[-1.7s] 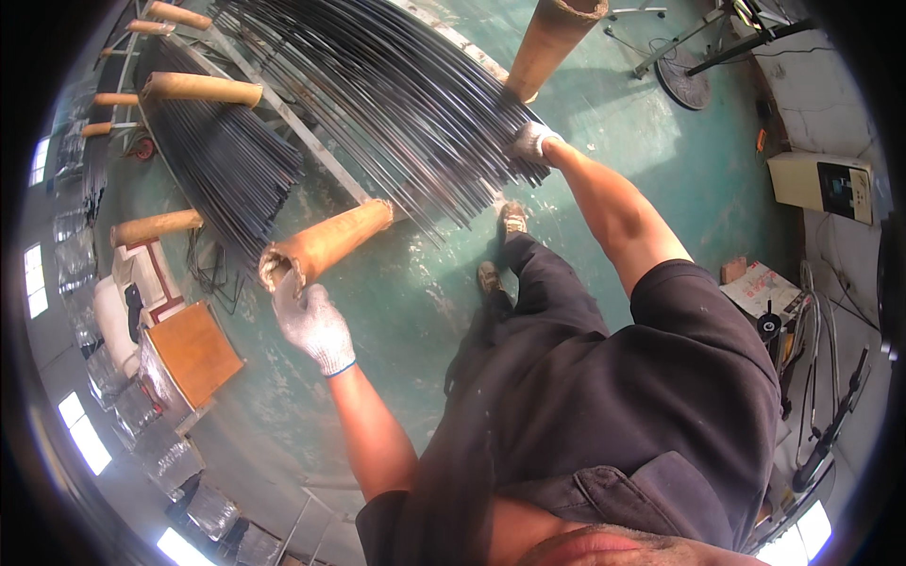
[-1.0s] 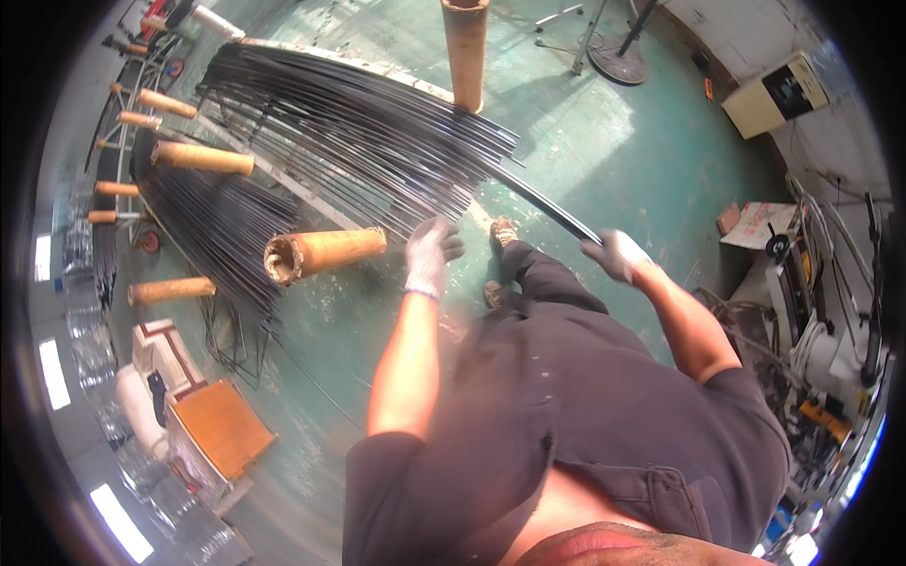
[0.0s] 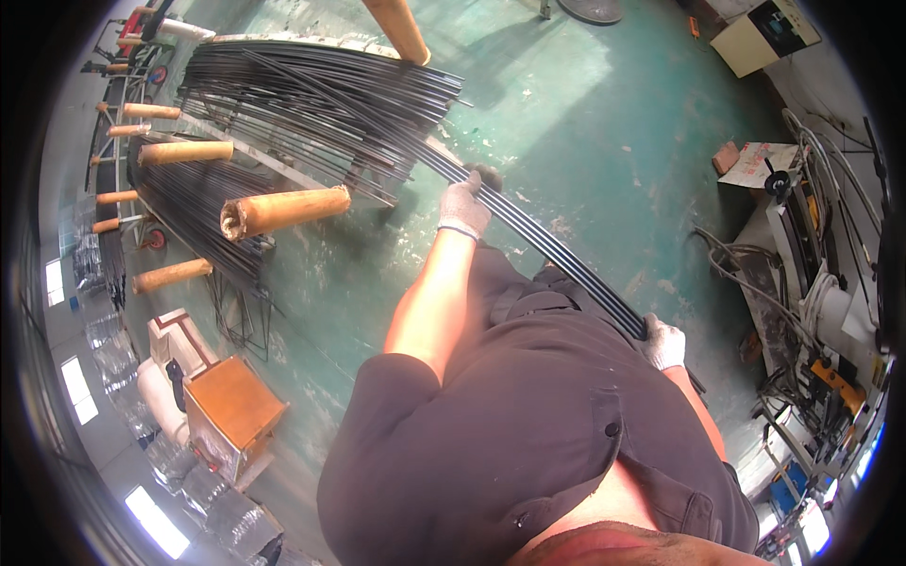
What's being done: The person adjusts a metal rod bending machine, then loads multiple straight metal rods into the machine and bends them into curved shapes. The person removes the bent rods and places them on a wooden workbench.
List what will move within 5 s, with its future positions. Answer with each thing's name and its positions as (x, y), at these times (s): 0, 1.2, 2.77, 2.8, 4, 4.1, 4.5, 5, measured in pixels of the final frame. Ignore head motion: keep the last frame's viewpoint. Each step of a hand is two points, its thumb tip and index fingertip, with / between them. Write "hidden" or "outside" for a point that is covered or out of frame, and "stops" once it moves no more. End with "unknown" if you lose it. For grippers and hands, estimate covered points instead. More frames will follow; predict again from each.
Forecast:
bundle of black metal rods: (460, 177) (346, 135) (784, 224) (787, 228) (819, 369) (819, 376) (824, 396) (826, 421)
left hand: (473, 171)/(472, 165) (419, 161)/(423, 158) (756, 93)/(756, 90) (771, 105)/(771, 106) (825, 258)/(825, 260) (827, 269)/(827, 272) (833, 308)/(834, 302) (832, 314)/(831, 306)
right hand: (631, 337)/(645, 325) (536, 218)/(541, 217) (783, 321)/(787, 313) (785, 326)/(789, 319) (814, 430)/(815, 425) (816, 440)/(818, 435) (819, 440)/(822, 432) (819, 416)/(817, 413)

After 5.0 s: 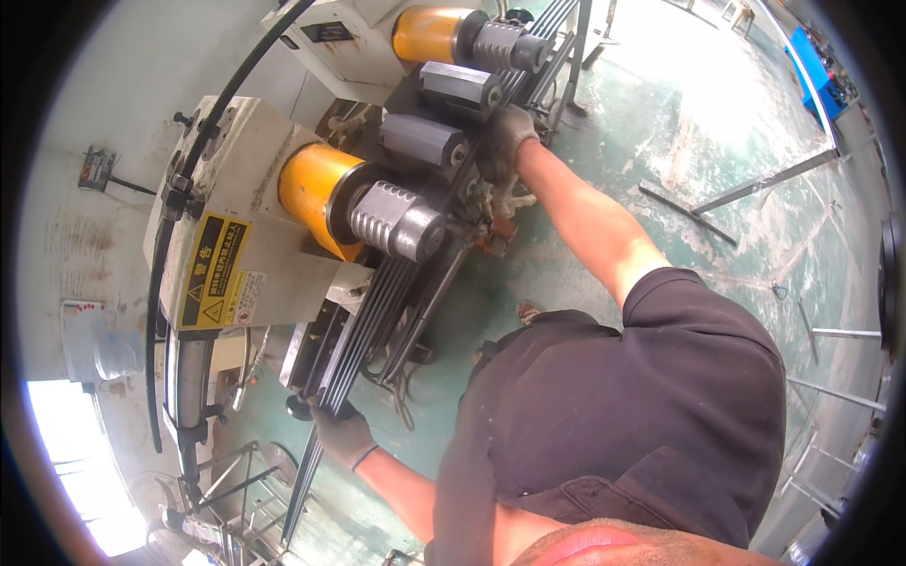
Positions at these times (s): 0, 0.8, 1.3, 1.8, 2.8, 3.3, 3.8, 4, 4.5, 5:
bundle of black metal rods: (446, 198) (460, 160) (464, 150) (410, 246) (309, 465) (335, 397) (436, 176) (436, 176) (436, 176) (467, 147)
left hand: (317, 407)/(315, 395) (315, 400)/(318, 384) (314, 419)/(308, 405) (326, 412)/(323, 391) (310, 510)/(301, 506) (312, 529)/(308, 512) (411, 431)/(420, 421) (411, 415)/(417, 413) (414, 414)/(410, 412) (400, 398)/(396, 398)
right hand: (479, 124)/(479, 125) (472, 113)/(471, 114) (479, 100)/(474, 113) (542, 129)/(538, 126) (559, 280)/(566, 287) (413, 406)/(372, 302) (489, 115)/(438, 52) (508, 81)/(457, 29) outside outside

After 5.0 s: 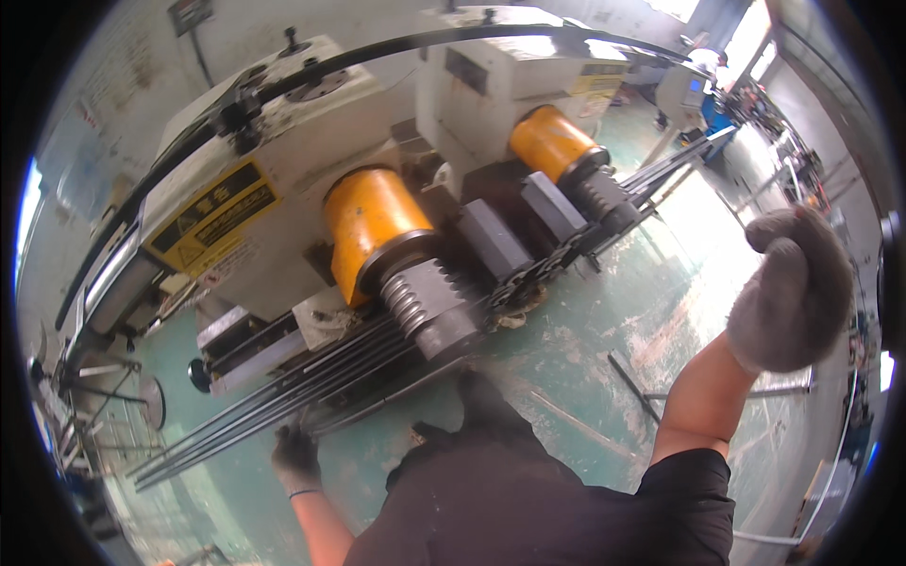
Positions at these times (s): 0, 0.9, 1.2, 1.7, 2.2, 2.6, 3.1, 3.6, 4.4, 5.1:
bundle of black metal rods: (531, 280) (519, 267) (528, 258) (485, 267) (442, 268) (456, 258) (463, 250) (466, 253) (469, 259) (463, 265)
left hand: (305, 436)/(301, 432) (184, 443)/(194, 421) (171, 425)/(179, 407) (55, 356)/(69, 337) unknown
right hand: (775, 234)/(796, 194) (606, 176)/(618, 160) (620, 160)/(637, 149) (675, 95)/(687, 79) (682, 5)/outside outside outside outside outside outside

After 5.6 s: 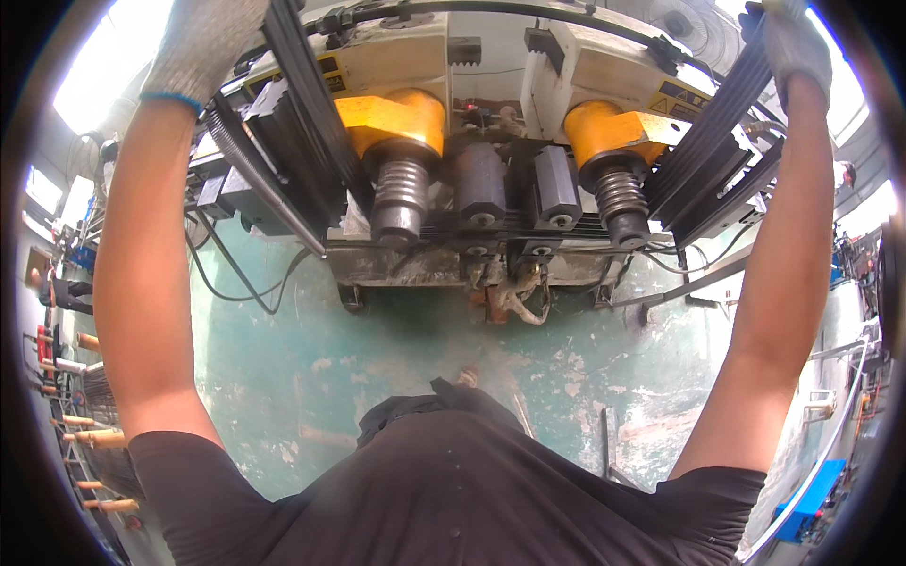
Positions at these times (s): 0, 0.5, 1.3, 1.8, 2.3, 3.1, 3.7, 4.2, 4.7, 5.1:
bundle of black metal rods: (517, 229) (385, 390) (269, 494) (229, 470) (199, 399) (209, 383) (186, 390) (186, 390) (175, 392) (192, 392)
left hand: outside (157, 231)/(164, 189) (215, 482)/(211, 479) (188, 461)/(187, 459) (163, 419)/(163, 416) (170, 403)/(171, 400) (165, 410)/(166, 408) stops
right hand: outside/(739, 10) (733, 147)/(750, 160) (310, 391)/(314, 391) (255, 404)/(261, 403) (238, 374)/(241, 371) (245, 374)/(249, 369) (218, 380)/(223, 374) (203, 379)/(208, 376) (182, 370)/(188, 365) (189, 337)/(192, 333)

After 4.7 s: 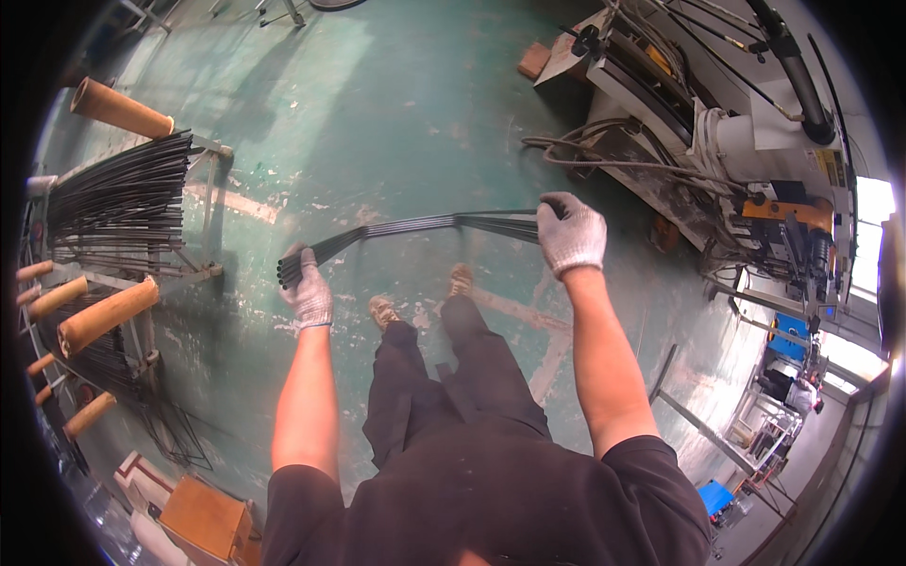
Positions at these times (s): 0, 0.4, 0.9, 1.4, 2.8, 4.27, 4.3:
single black metal rod: (413, 216) (407, 212) (423, 175) (407, 145) (401, 209) hidden hidden
right hand: (545, 204)/(547, 197) (549, 147)/(556, 145) (537, 116)/(547, 120) (334, 246)/(342, 240) (545, 205)/(546, 201) (530, 215)/(534, 211) (531, 216)/(534, 211)

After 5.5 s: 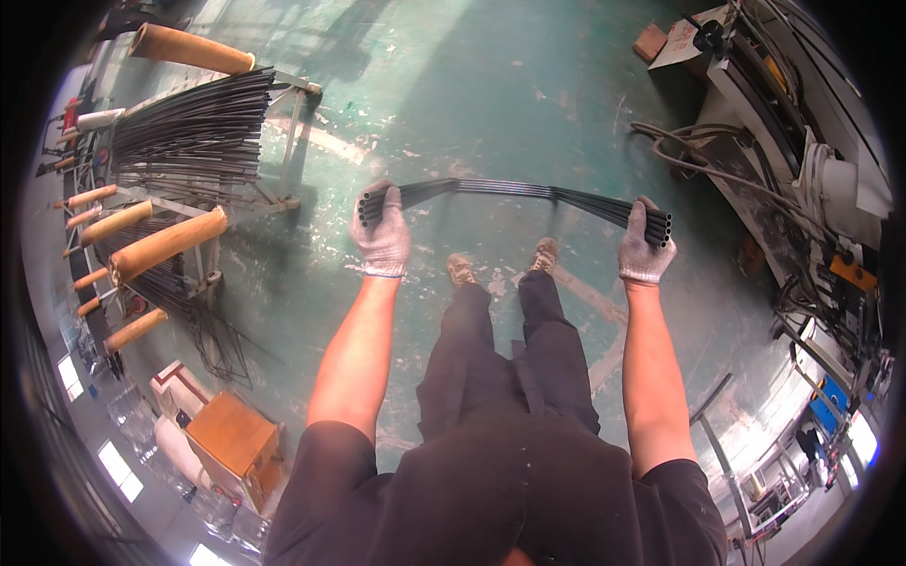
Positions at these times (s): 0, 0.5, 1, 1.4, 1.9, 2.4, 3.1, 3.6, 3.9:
bundle of black metal rods: (503, 188) (523, 190) (492, 204) (406, 264) (271, 311) (219, 321) (204, 305) (202, 288) (201, 287)
left hand: (392, 188)/(388, 181) (385, 191)/(379, 183) (397, 202)/(391, 196) (308, 261)/(303, 258) (236, 347)/(232, 348) (217, 379)/(214, 379) (199, 342)/(201, 343) (200, 329)/(203, 333) (204, 332)/(208, 335)
right hand: (638, 204)/(640, 199) (630, 208)/(633, 203) (635, 200)/(632, 195) (532, 146)/(535, 143) (262, 200)/(275, 192) (189, 262)/(198, 253) (170, 237)/(182, 230) (180, 222)/(187, 207) (183, 225)/(193, 210)

